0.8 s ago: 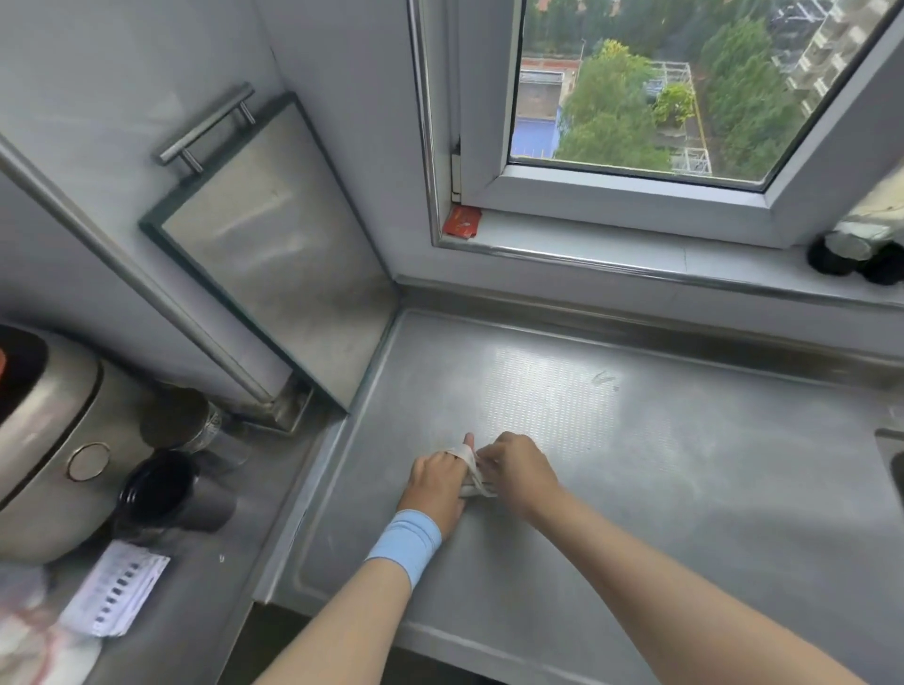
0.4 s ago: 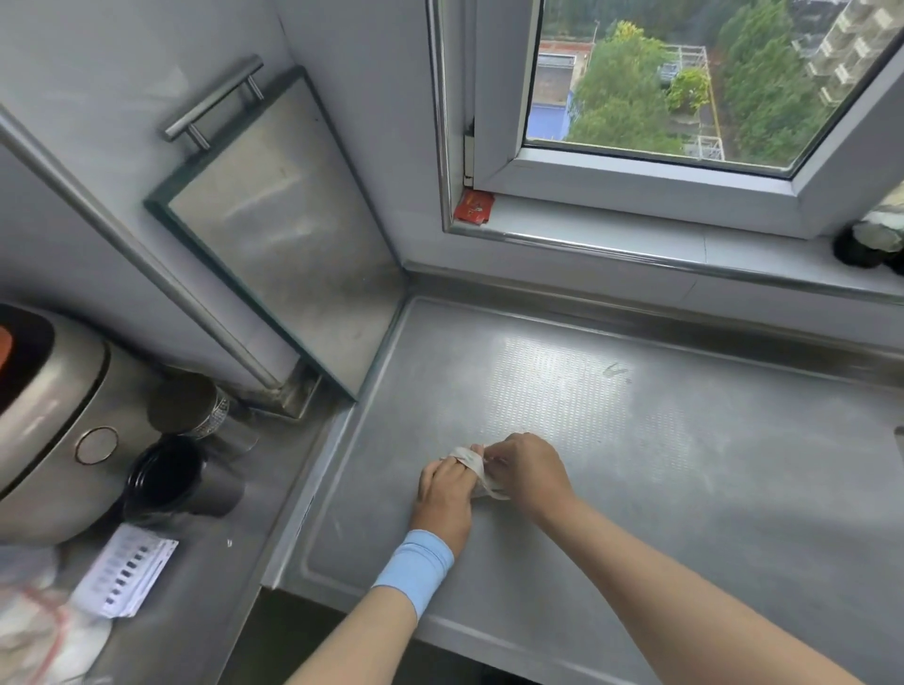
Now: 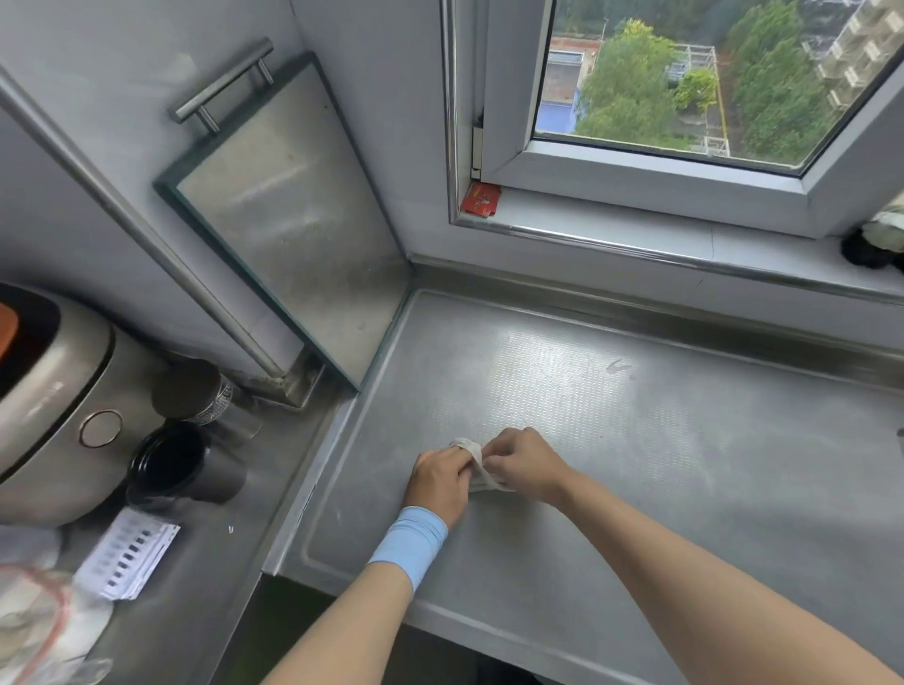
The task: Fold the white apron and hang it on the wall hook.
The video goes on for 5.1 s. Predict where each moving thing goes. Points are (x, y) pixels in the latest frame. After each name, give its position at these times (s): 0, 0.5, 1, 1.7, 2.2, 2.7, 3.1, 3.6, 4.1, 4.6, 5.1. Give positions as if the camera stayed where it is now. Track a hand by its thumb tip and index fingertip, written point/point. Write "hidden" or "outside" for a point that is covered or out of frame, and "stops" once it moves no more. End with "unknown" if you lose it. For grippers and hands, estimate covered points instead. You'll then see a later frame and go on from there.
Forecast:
folded white apron with white straps: (482, 473) (477, 473) (476, 475) (480, 469) (480, 430) (468, 363) (439, 102) outside hidden hidden hidden
left hand: (464, 467)/(475, 463) (472, 464)/(478, 455) (463, 446)/(465, 449) (470, 472)/(455, 467) (477, 446)/(481, 417) (498, 297)/(483, 340) outside/(439, 44) unknown
right hand: (489, 466)/(485, 479) (484, 455)/(479, 469) (483, 455)/(479, 446) (470, 415)/(474, 425) (464, 353)/(468, 362) (443, 249)/(443, 257) outside unknown

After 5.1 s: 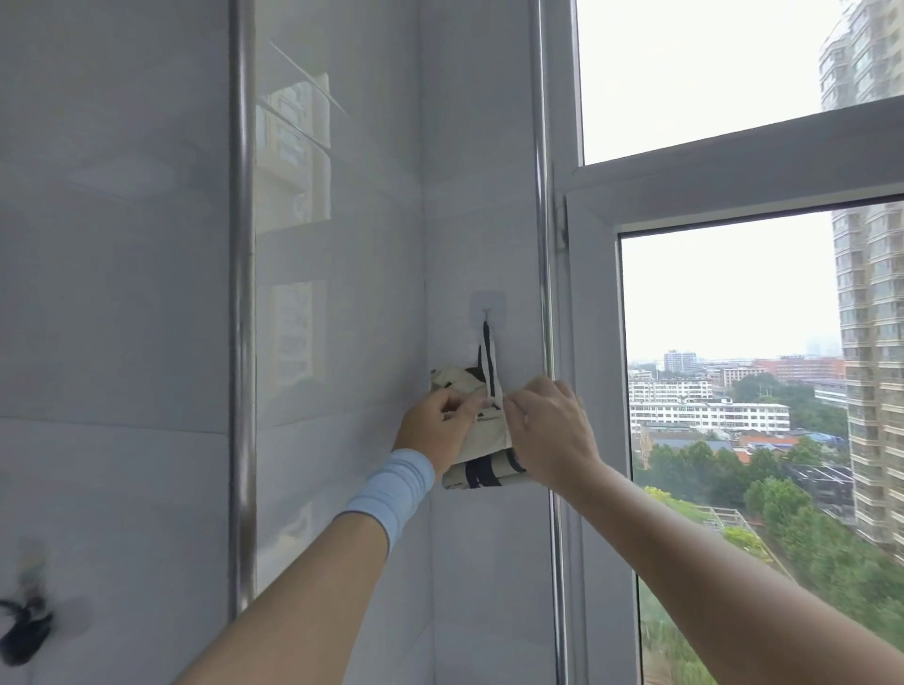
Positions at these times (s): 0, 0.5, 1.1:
left hand: (483, 399)/(476, 411) (530, 434)/(483, 398) (485, 440)/(471, 418)
right hand: (512, 401)/(512, 422) (509, 400)/(506, 406) (513, 431)/(500, 409)

